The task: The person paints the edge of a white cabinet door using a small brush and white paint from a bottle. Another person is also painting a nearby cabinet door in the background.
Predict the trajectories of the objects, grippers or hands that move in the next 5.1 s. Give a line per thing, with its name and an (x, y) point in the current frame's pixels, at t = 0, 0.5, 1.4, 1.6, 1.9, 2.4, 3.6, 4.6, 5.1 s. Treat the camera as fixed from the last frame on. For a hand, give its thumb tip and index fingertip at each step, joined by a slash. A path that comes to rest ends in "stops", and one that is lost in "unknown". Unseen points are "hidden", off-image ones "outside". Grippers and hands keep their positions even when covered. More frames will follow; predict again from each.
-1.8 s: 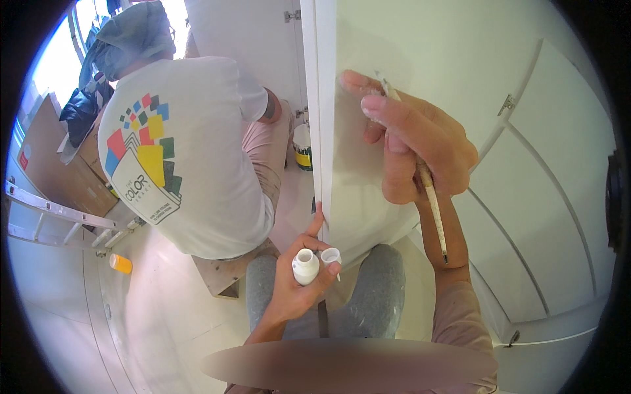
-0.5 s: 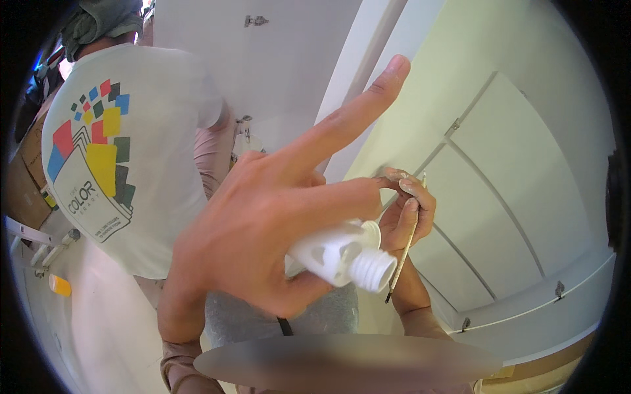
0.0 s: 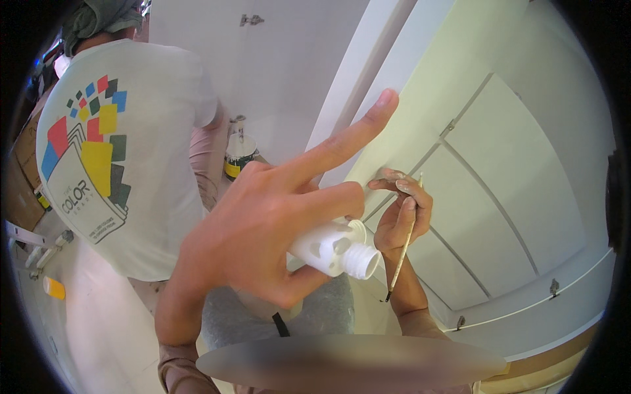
thin paintbrush: (405, 241) (402, 241) (417, 201) (421, 167) (412, 154) (412, 171) (423, 240) (294, 341) (265, 349)
small white paint bottle: (333, 250) (307, 266) (264, 291) (278, 281) (272, 275) (269, 269) (252, 267) (217, 375) (177, 388)
white bottle cap: (355, 232) (328, 251) (295, 284) (307, 275) (302, 270) (300, 265) (282, 263) (236, 347) (220, 344)
left hand: (325, 250)/(331, 223) (311, 267)/(307, 252) (304, 290)/(296, 270) (313, 281)/(306, 265) (312, 277)/(304, 260) (307, 273)/(302, 257) (288, 276)/(281, 256) (246, 368)/(225, 358) (180, 371)/(170, 370)
right hand: (413, 200)/(398, 180) (410, 199)/(395, 181) (415, 147)/(424, 118) (403, 101)/(424, 68) (382, 101)/(409, 55) (377, 119)/(399, 95) (388, 200)/(412, 203) (247, 348)/(235, 318) (227, 350)/(213, 334)

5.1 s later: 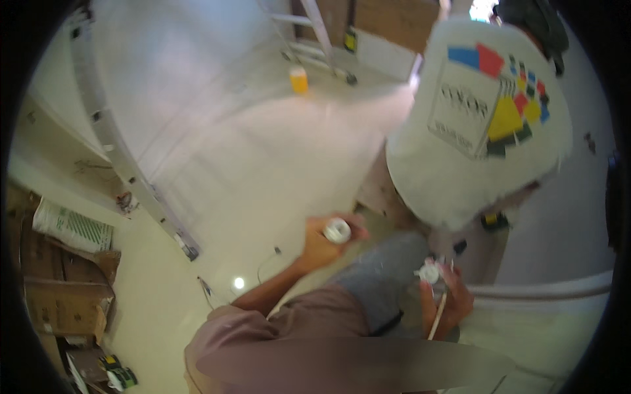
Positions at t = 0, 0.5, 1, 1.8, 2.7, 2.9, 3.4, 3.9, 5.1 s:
thin paintbrush: (440, 310) (443, 310) (445, 278) (424, 283) outside outside (448, 375) (446, 335) (462, 354)
small white paint bottle: (337, 231) (287, 224) (292, 254) (294, 252) (300, 244) (328, 252) (420, 297) (436, 286) (432, 296)
white bottle cap: (430, 273) (440, 270) (443, 257) (415, 286) outside (452, 389) (447, 353) (444, 306) (439, 315)
left hand: (360, 233)/(359, 223) (298, 218)/(295, 217) (300, 252)/(295, 246) (300, 254)/(294, 245) (307, 247)/(304, 241) (335, 252)/(334, 249) (424, 314)/(426, 303) (438, 309)/(442, 298) (431, 325)/(438, 302)
right hand: (424, 279)/(440, 265) (432, 275)/(450, 259) (437, 271)/(452, 241) (401, 299)/(418, 281) (436, 393)/(455, 392) (445, 388)/(460, 388) (441, 355)/(456, 353) (441, 316)/(453, 309) (451, 340)/(459, 337)

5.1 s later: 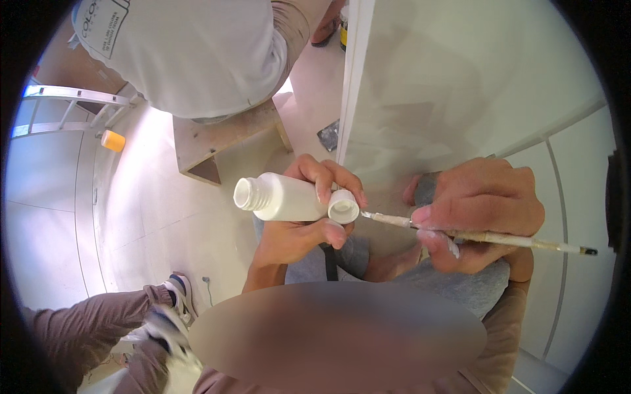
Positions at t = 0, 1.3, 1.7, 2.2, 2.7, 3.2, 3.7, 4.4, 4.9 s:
thin paintbrush: (478, 236) (519, 236) (491, 284) (484, 284) (494, 257) (593, 211) hidden hidden hidden
small white paint bottle: (282, 198) (277, 224) (312, 271) (323, 277) (322, 278) (296, 222) (297, 170) (306, 164) (309, 159)
white bottle cap: (343, 208) (352, 207) (376, 223) (380, 221) (377, 220) (336, 196) (338, 171) (345, 171) (347, 168)
left hand: (346, 241)/(318, 191) (334, 239)/(345, 172) (398, 257)/(373, 192) (405, 248)/(382, 196) (405, 246)/(380, 194) (352, 214)/(333, 174) (341, 182)/(326, 118) (345, 179)/(341, 123) (348, 176)/(343, 119)
right hand: (421, 228)/(428, 209) (475, 227)/(486, 209) (432, 261)/(446, 252) (417, 255)/(430, 240) (424, 250)/(436, 222) (579, 202)/(564, 178) unknown

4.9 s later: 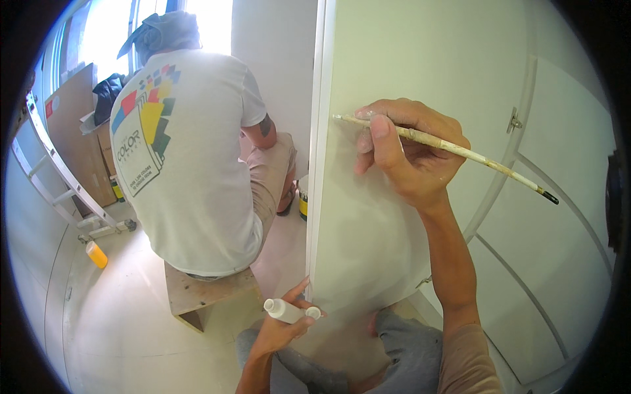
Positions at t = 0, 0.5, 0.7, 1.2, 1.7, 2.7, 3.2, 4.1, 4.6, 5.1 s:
thin paintbrush: (450, 147) (442, 148) (444, 149) (442, 149) (442, 159) (435, 162) (435, 127) (448, 128) (451, 132) (491, 125)
small white paint bottle: (285, 311) (286, 310) (286, 311) (286, 310) (286, 310) (287, 307) (288, 297) (287, 306) (284, 312) (277, 324)
white bottle cap: (313, 314) (315, 313) (315, 313) (315, 312) (315, 311) (318, 307) (320, 298) (318, 307) (314, 313) (308, 328)
left hand: (314, 320)/(306, 281) (317, 319)/(307, 280) (317, 319)/(307, 281) (317, 318)/(307, 279) (318, 317)/(307, 278) (321, 313)/(308, 275) (325, 304)/(310, 264) (321, 313)/(308, 272) (316, 319)/(304, 278) (309, 333)/(299, 293)
right hand: (371, 123)/(364, 120) (372, 118)/(361, 117) (370, 120)/(359, 120) (371, 120)/(361, 121) (369, 130)/(358, 130) (369, 133)/(360, 130) (365, 107)/(358, 104) (380, 99)/(365, 96) (369, 103)/(352, 102) (384, 75)/(361, 68)

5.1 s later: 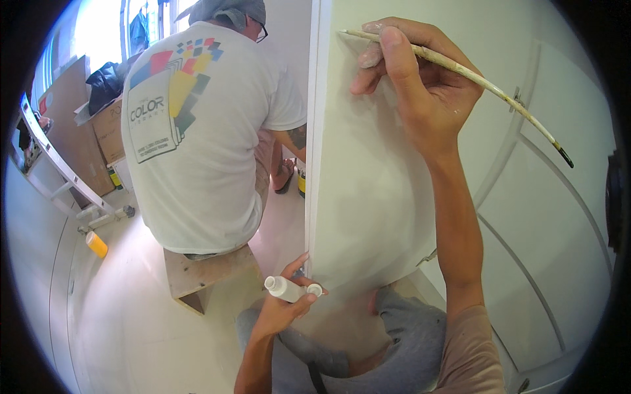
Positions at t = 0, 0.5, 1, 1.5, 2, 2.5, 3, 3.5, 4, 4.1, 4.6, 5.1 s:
thin paintbrush: (467, 73) (483, 93) (466, 76) (454, 65) (448, 58) (449, 58) (451, 56) (448, 58) (445, 65) (447, 63) (441, 73) (441, 67)
small white paint bottle: (284, 289) (277, 301) (281, 294) (287, 283) (288, 280) (289, 280) (289, 278) stops
white bottle cap: (314, 291) (307, 304) (310, 296) (316, 285) (317, 281) (318, 282) (318, 280) stops
left hand: (316, 295)/(305, 257) (307, 308)/(298, 270) (311, 301)/(300, 263) (317, 290)/(304, 253) (319, 285)/(306, 249) (318, 287)/(306, 250) (320, 284)/(306, 247) stops
right hand: (386, 38)/(368, 33) (373, 40)/(353, 28) unknown

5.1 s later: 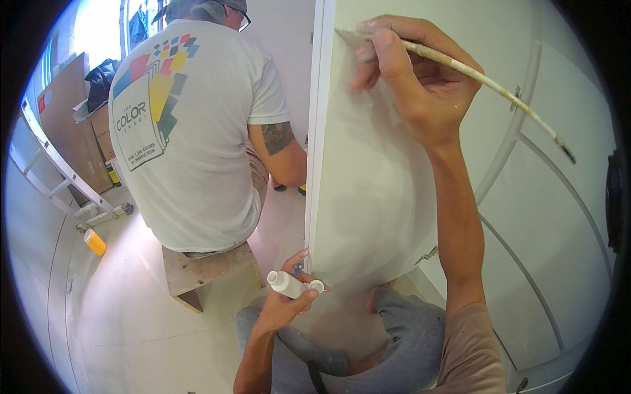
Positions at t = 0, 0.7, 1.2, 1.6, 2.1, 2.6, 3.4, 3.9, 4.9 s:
thin paintbrush: (464, 70) (455, 80) (450, 86) (437, 95) (450, 137) (458, 203) (467, 211) (471, 201) (472, 166)
small white paint bottle: (286, 284) (287, 284) (289, 276) (290, 273) (285, 286) (283, 293) (280, 305) (280, 305) (280, 298)
white bottle cap: (317, 287) (316, 286) (319, 278) (321, 275) (316, 288) (314, 296) (311, 308) (310, 308) (311, 302)
left hand: (317, 290)/(304, 252) (317, 290)/(304, 253) (321, 282)/(307, 245) (323, 279)/(308, 242) (318, 291)/(303, 252) unknown
right hand: (376, 33)/(361, 29) (377, 50)/(359, 47) (373, 61)/(360, 62) (375, 72)/(361, 70) (370, 105)/(357, 104) (368, 164)/(352, 165) (366, 160)/(347, 159) (375, 145)/(353, 134) (372, 108)/(352, 94)

